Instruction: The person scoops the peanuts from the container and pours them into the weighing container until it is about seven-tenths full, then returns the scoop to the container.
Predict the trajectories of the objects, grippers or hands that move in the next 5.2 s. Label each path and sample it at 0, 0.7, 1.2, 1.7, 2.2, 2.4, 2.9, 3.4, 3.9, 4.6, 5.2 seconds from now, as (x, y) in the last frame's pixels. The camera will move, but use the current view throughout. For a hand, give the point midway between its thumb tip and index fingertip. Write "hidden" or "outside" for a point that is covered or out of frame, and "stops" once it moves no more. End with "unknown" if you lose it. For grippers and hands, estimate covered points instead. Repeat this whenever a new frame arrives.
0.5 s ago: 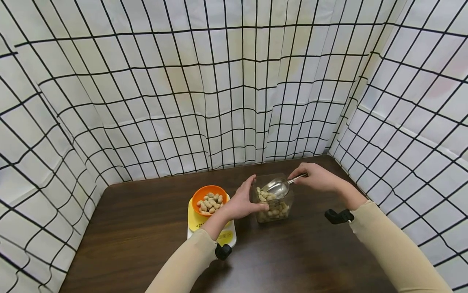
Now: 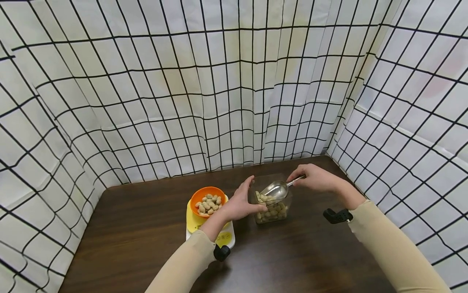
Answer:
metal scoop: (277, 190) (280, 186) (276, 189) (281, 184) (284, 182) (283, 182) (281, 177) (260, 177) (236, 183) (228, 188) (244, 180)
scoopful of peanuts: hidden hidden hidden (269, 190) (270, 188) (270, 187) (267, 182) (246, 182) (224, 190) (210, 199) hidden
left hand: (251, 190) (251, 190) (251, 190) (251, 190) (251, 190) (251, 190) (236, 185) (196, 189) (192, 201) stops
right hand: (280, 182) (282, 179) (280, 183) (285, 179) (289, 177) (289, 176) (287, 173) (265, 172) (241, 176) (231, 179) (250, 171)

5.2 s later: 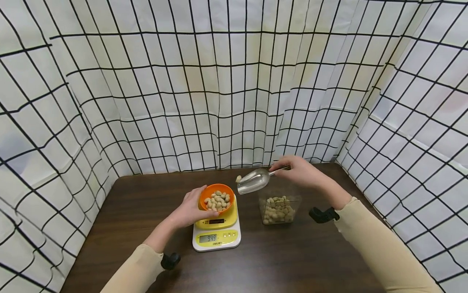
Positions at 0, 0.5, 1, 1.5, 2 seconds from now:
metal scoop: (257, 180) (284, 173) (285, 191) (280, 195) (277, 195)
right hand: (263, 171) (291, 166) (288, 181) (280, 187) (279, 182)

